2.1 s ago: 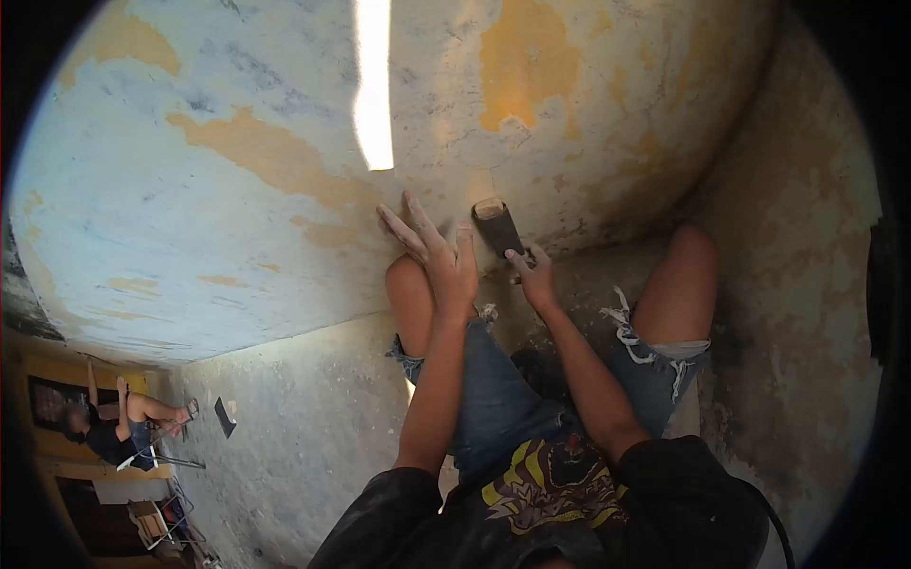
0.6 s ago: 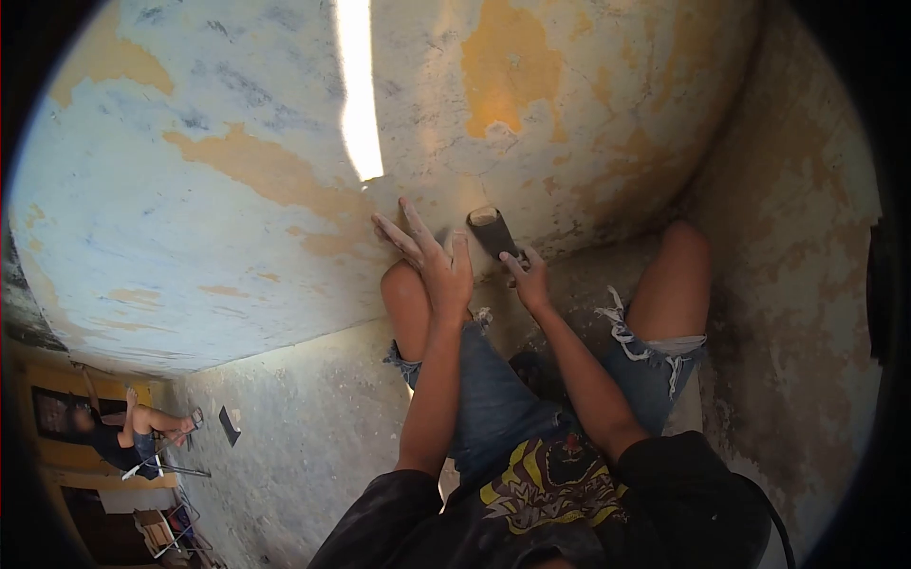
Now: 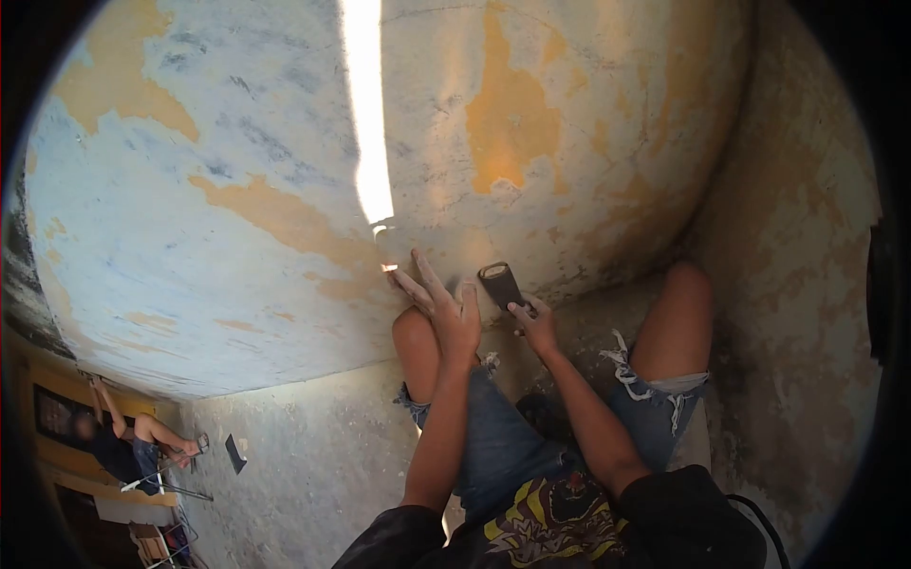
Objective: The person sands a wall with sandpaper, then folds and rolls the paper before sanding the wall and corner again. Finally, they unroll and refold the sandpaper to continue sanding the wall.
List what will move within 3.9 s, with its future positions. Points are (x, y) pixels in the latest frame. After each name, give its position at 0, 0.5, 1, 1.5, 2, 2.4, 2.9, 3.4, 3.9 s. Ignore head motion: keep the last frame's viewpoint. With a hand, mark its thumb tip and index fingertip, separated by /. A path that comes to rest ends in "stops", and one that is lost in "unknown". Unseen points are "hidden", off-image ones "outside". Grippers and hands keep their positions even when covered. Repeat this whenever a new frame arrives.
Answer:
right hand: (508, 304)/(513, 297) (502, 301)/(506, 290) (506, 307)/(514, 300) (516, 317)/(522, 311) (521, 317)/(525, 313) (510, 305)/(517, 295) (513, 304)/(516, 299) (513, 317)/(520, 309) (509, 316)/(518, 311)

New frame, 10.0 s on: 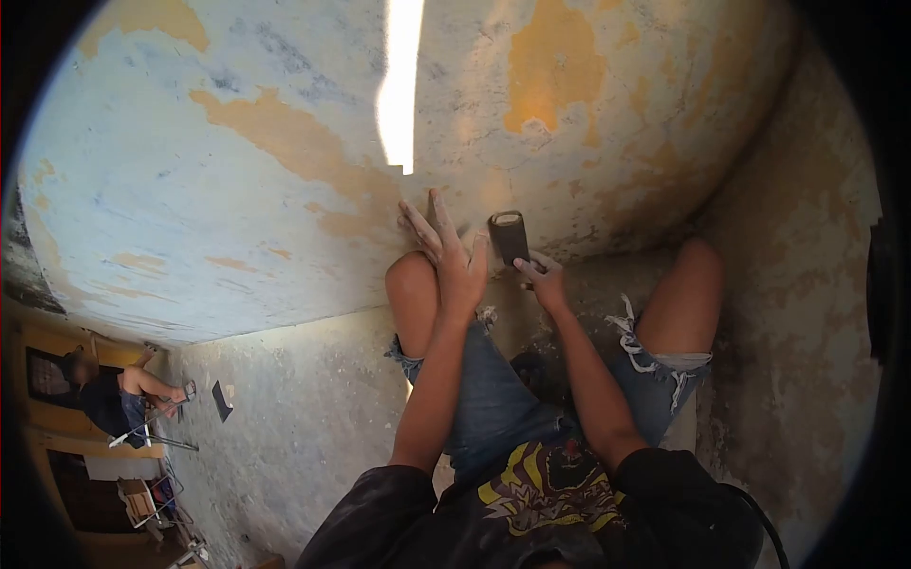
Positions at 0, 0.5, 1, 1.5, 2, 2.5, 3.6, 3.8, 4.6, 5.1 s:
rolled black sandpaper: (510, 239) (518, 248) (517, 253) (527, 250) (520, 235) (514, 233) (516, 237) (524, 246) (508, 224) (505, 229)

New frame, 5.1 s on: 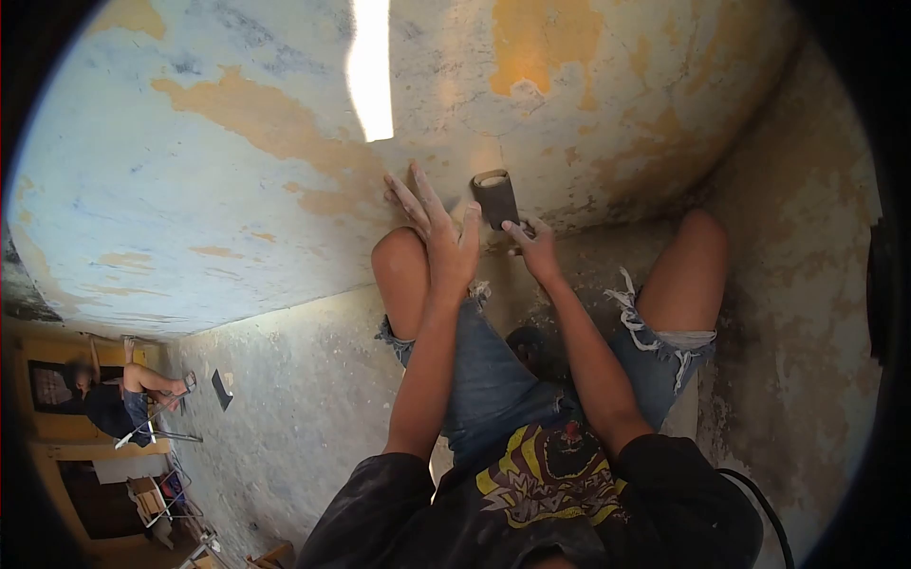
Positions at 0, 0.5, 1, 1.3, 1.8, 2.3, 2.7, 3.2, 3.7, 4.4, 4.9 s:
rolled black sandpaper: (497, 201) (506, 218) (500, 204) (502, 204) (517, 221) (508, 203) (515, 220) (502, 206) (505, 214) (512, 219) (507, 201)
right hand: (505, 222)/(506, 218) (512, 234)/(517, 231) (506, 228)/(510, 220) (511, 227)/(516, 222) (523, 239)/(530, 235) (515, 227)/(517, 220) (520, 239)/(525, 236) (510, 229)/(515, 220) (516, 232)/(523, 225) (517, 237)/(525, 233) (510, 224)/(512, 219)

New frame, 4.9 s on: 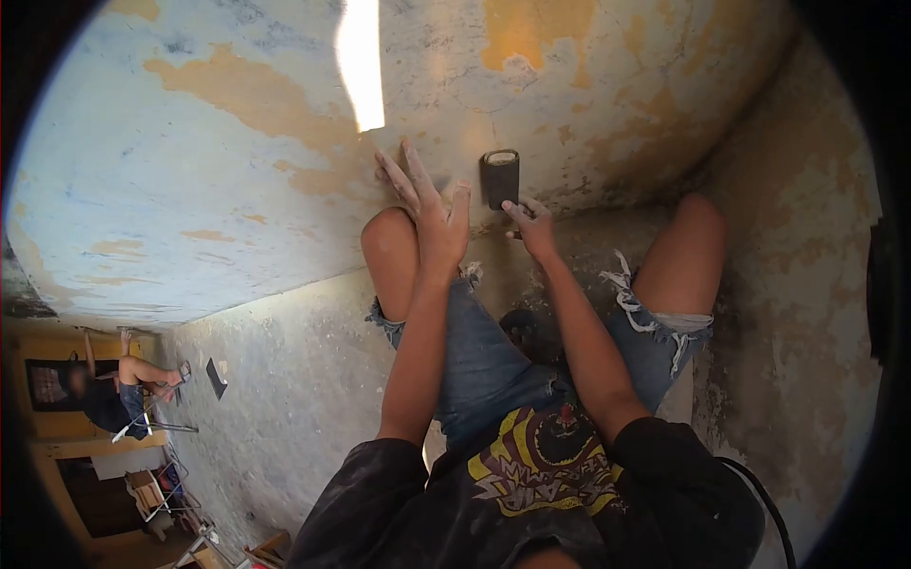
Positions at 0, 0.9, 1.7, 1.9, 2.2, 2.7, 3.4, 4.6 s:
rolled black sandpaper: (501, 181) (509, 183) (496, 188) (505, 205) (500, 201) (508, 210) (494, 202) (490, 190)
right hand: (504, 204)/(506, 199) (514, 205)/(517, 202) (500, 213)/(505, 208) (512, 225)/(518, 219) (508, 222)/(514, 217) (511, 227)/(518, 224) (502, 221)/(508, 217) (500, 214)/(503, 207)

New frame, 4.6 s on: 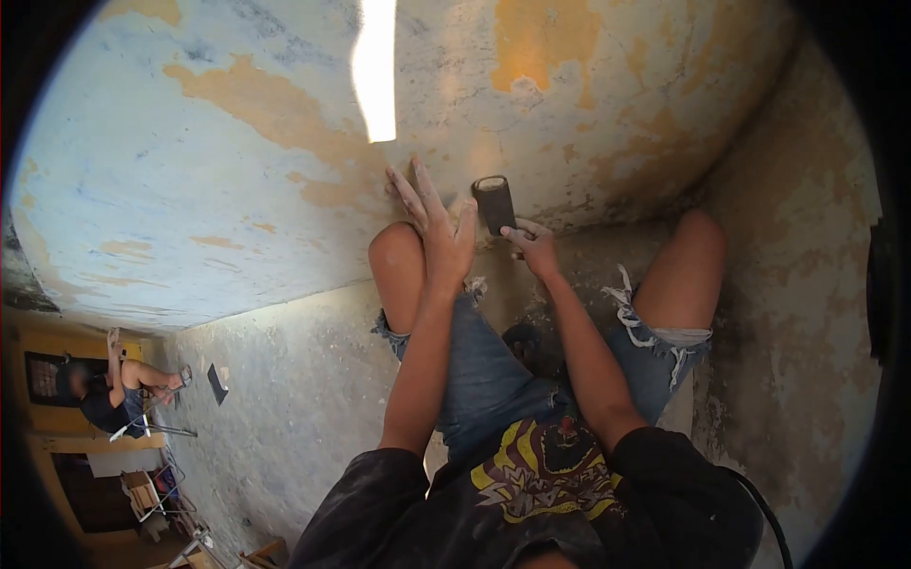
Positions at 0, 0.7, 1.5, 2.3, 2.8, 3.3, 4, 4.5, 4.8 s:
rolled black sandpaper: (495, 206) (508, 217) (502, 205) (506, 203) (518, 222) (511, 214) (512, 225) (515, 215) (516, 215)
right hand: (505, 231)/(508, 224) (513, 237)/(520, 232) (507, 230)/(509, 223) (514, 226)/(517, 222) (521, 244)/(528, 238) (518, 235)/(521, 232) (520, 246)/(527, 241) (519, 235)/(522, 233) (521, 235)/(523, 230)

